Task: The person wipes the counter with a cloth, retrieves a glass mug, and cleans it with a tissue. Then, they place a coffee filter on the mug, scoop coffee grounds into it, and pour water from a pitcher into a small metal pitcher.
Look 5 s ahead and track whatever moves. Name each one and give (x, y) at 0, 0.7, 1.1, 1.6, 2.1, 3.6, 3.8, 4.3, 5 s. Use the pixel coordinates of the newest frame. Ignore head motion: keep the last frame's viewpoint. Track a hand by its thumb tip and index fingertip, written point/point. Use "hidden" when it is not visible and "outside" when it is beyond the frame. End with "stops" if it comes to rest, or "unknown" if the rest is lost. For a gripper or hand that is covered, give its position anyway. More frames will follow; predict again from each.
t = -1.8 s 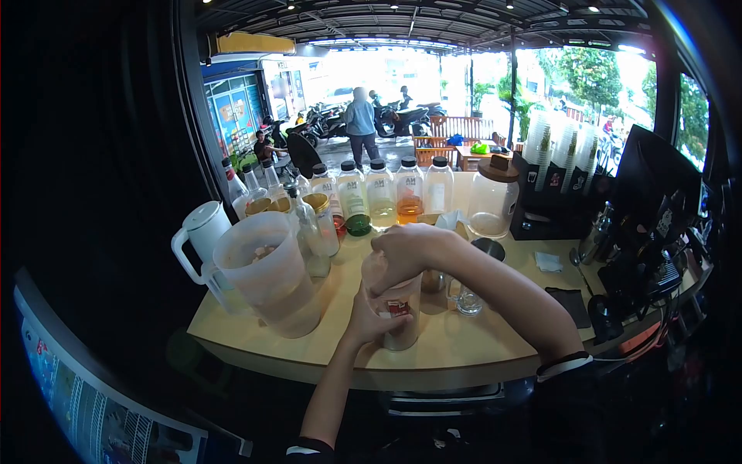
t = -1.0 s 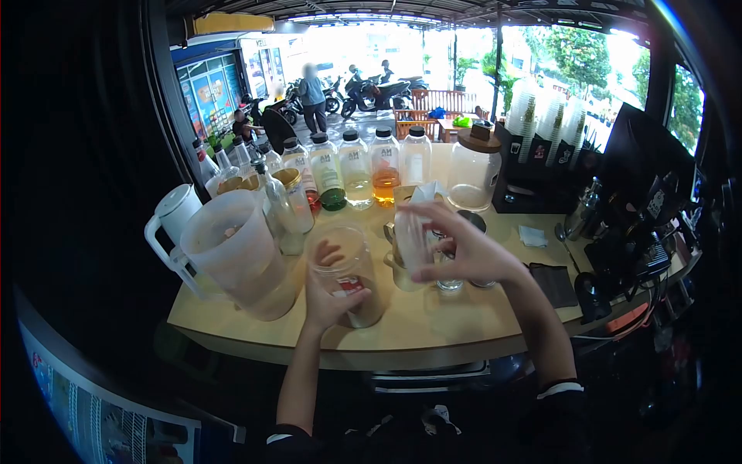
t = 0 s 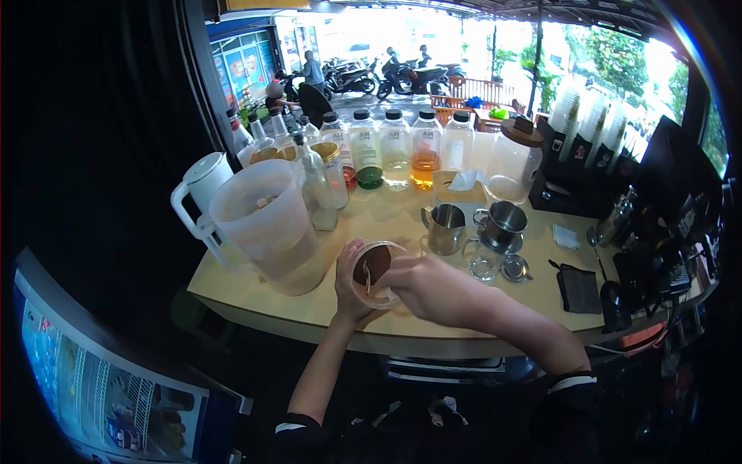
clear coffee jar with red label: (378, 275) (389, 282) (393, 282) (394, 280) (394, 279) (392, 290) (394, 291) (408, 270) (412, 249)
clear plastic spoon: (369, 276) (385, 266) (386, 276) (402, 284) (414, 280) (411, 291) (407, 296) (416, 288) (435, 243)
left hand: (399, 287)/(353, 244) (407, 288)/(371, 249) (407, 291)/(373, 251) (406, 290)/(368, 249) (407, 292)/(367, 247) (406, 295)/(365, 262) (407, 295)/(369, 263) (417, 288)/(383, 242) (416, 276)/(388, 223)
right hand: (398, 289)/(388, 286) (406, 287)/(401, 276) (406, 288)/(408, 283) (430, 282)/(429, 279) (446, 268)/(443, 264) (434, 297)/(433, 291) (431, 303)/(429, 295) (459, 286)/(453, 283) (494, 246)/(489, 247)

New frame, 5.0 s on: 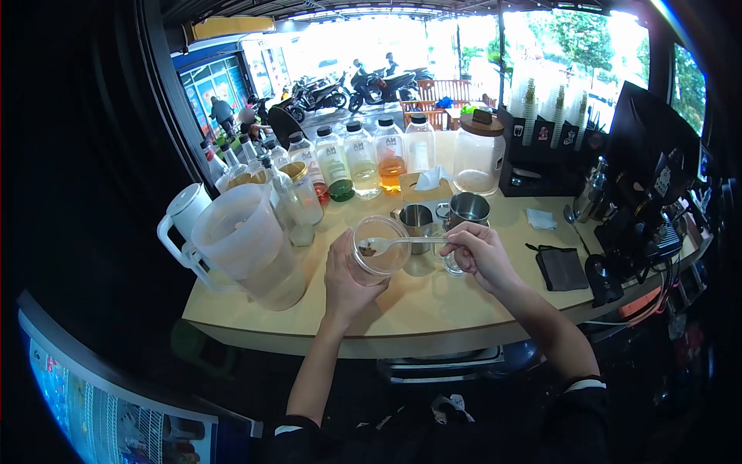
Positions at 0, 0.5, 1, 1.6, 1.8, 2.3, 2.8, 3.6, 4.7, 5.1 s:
clear coffee jar with red label: (378, 249) (392, 240) (389, 237) (388, 234) (388, 236) (388, 239) (386, 239) (398, 229) (364, 230) (360, 229)
clear plastic spoon: (401, 241) (475, 188) (506, 196) (502, 193) (480, 176) (425, 179) (407, 202) hidden hidden hidden
metal drip coffee filter: (467, 213) (467, 213) (467, 213) (467, 213) (467, 213) (467, 213) (467, 213) (468, 215) (477, 209) (485, 198)
left hand: (386, 275)/(351, 228) (415, 256)/(371, 213) stops
right hand: (454, 234)/(449, 236) (529, 187)/(524, 189) (546, 197)/(542, 198) (542, 193)/(538, 195) (529, 174)/(525, 176) (472, 167)/(468, 170) (411, 194)/(411, 195) (475, 230)/(480, 180) (476, 231)/(483, 182) (480, 215)/(491, 175)

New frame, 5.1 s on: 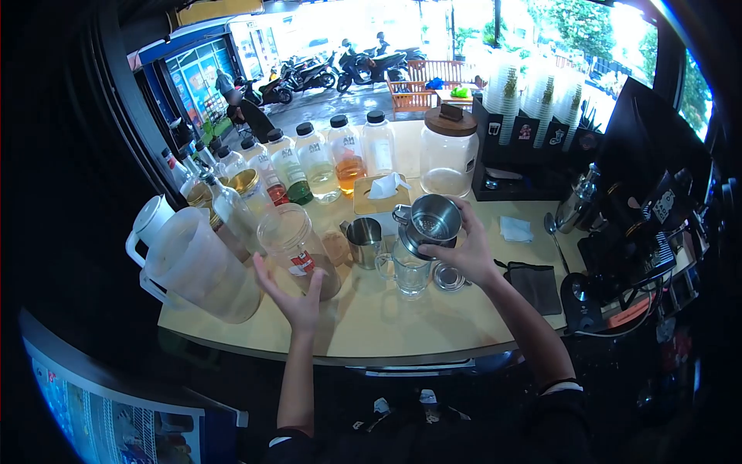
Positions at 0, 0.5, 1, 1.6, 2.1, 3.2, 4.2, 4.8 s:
clear coffee jar with red label: (298, 252) (298, 252) (298, 252) (298, 252) (298, 252) (298, 252) (279, 245) (282, 249)
metal drip coffee filter: (432, 225) (413, 240) stops
left hand: (321, 269)/(264, 252) (381, 283)/(363, 260) (412, 290)/(376, 248) (417, 283)/(379, 244) (417, 275)/(379, 240) (408, 278)/(374, 245) (308, 264)/(253, 244) (282, 302)/(244, 287)
right hand: (423, 248)/(443, 196) (404, 263)/(420, 210) (438, 264)/(455, 212) (443, 286)/(442, 266) (426, 283)/(432, 259) (414, 276)/(426, 252) (347, 301)/(339, 279) (349, 238)/(349, 215)

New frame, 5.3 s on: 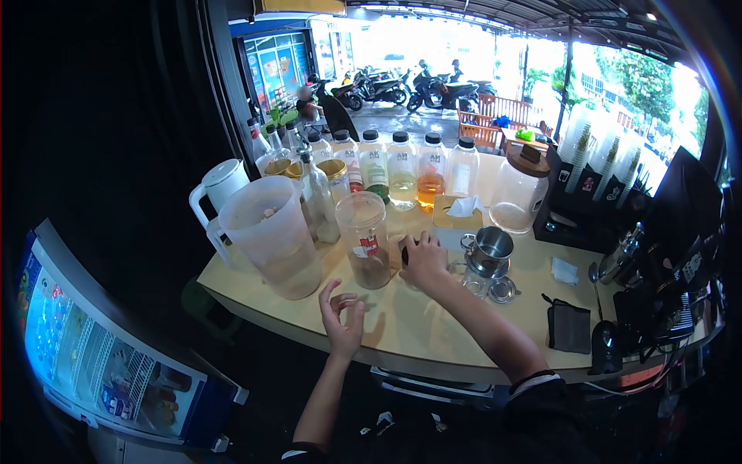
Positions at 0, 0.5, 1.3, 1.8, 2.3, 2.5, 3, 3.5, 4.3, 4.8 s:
small steel pitcher: (417, 260) (407, 287) (400, 322) (365, 309) (359, 304) (363, 306) (362, 306) (340, 296) (369, 303) (370, 305)
large translucent plastic pitcher: (270, 238) (270, 238) (270, 238) (270, 238) (272, 236) (272, 235) (270, 237) (264, 241) (265, 239) (256, 252)
left hand: (358, 302)/(331, 278) (443, 316)/(392, 271) (410, 346)/(390, 300) (345, 329)/(332, 288) (231, 238)/(232, 226) (219, 217)/(233, 203) (221, 225)/(231, 210) (232, 267)/(228, 252) (221, 214)/(225, 197) (216, 213)/(227, 194)
right hand: (404, 271)/(413, 238) (395, 290)/(410, 255) (426, 285)/(410, 277) (386, 277)/(383, 289) (382, 295)/(382, 308) (386, 298)/(387, 310) (383, 296)/(386, 309) (358, 285)/(359, 298) (391, 294)/(393, 306) (392, 295)/(393, 307)

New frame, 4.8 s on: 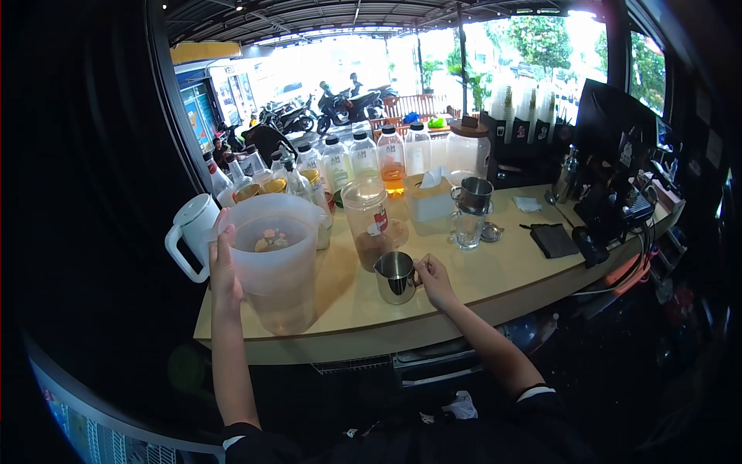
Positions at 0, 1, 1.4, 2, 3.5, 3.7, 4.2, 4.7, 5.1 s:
small steel pitcher: (395, 277) (395, 257) (402, 253) (416, 266) (424, 272) (422, 271) stops
large translucent plastic pitcher: (274, 261) (304, 247) (321, 246) (339, 249) (344, 248) (341, 248) (339, 248) (337, 249) (332, 247)
left hand: (229, 224)/(229, 208) (283, 217)/(274, 190) (301, 207)/(295, 187) (321, 200)/(320, 184) (332, 202)/(332, 186) (330, 201)/(329, 187) (325, 203)/(323, 187) (320, 202)/(320, 188) (313, 202)/(311, 187)
right hand: (415, 256)/(420, 268) (415, 234)/(417, 247) (418, 229)/(423, 244) (429, 241)/(434, 254) (441, 247)/(447, 259) (440, 247)/(446, 259) (440, 244)/(443, 255) stops

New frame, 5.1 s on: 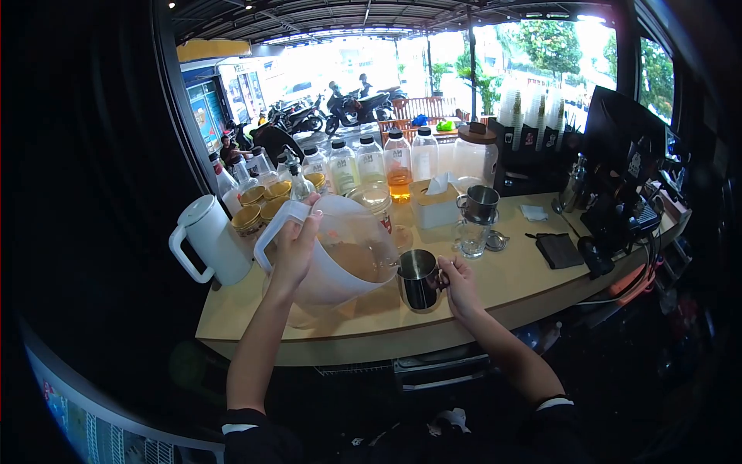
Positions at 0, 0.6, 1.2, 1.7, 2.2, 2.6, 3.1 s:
small steel pitcher: (420, 280) (413, 280) (396, 287) (382, 288) (383, 290) (391, 287) (401, 273)
large translucent plastic pitcher: (335, 254) (317, 255) (265, 270) (284, 251) stops
left hand: (316, 209)/(314, 194) (288, 209)/(289, 195) (202, 244)/(211, 232) (224, 228)/(230, 216) (327, 308)/(298, 288) (398, 300)/(370, 267) (383, 256)/(348, 232)
right hand: (441, 253)/(443, 264) (437, 255)/(442, 266) (414, 262)/(422, 274) (402, 266)/(408, 279) (404, 271)/(408, 284) (414, 268)/(415, 279) (422, 256)/(424, 268)

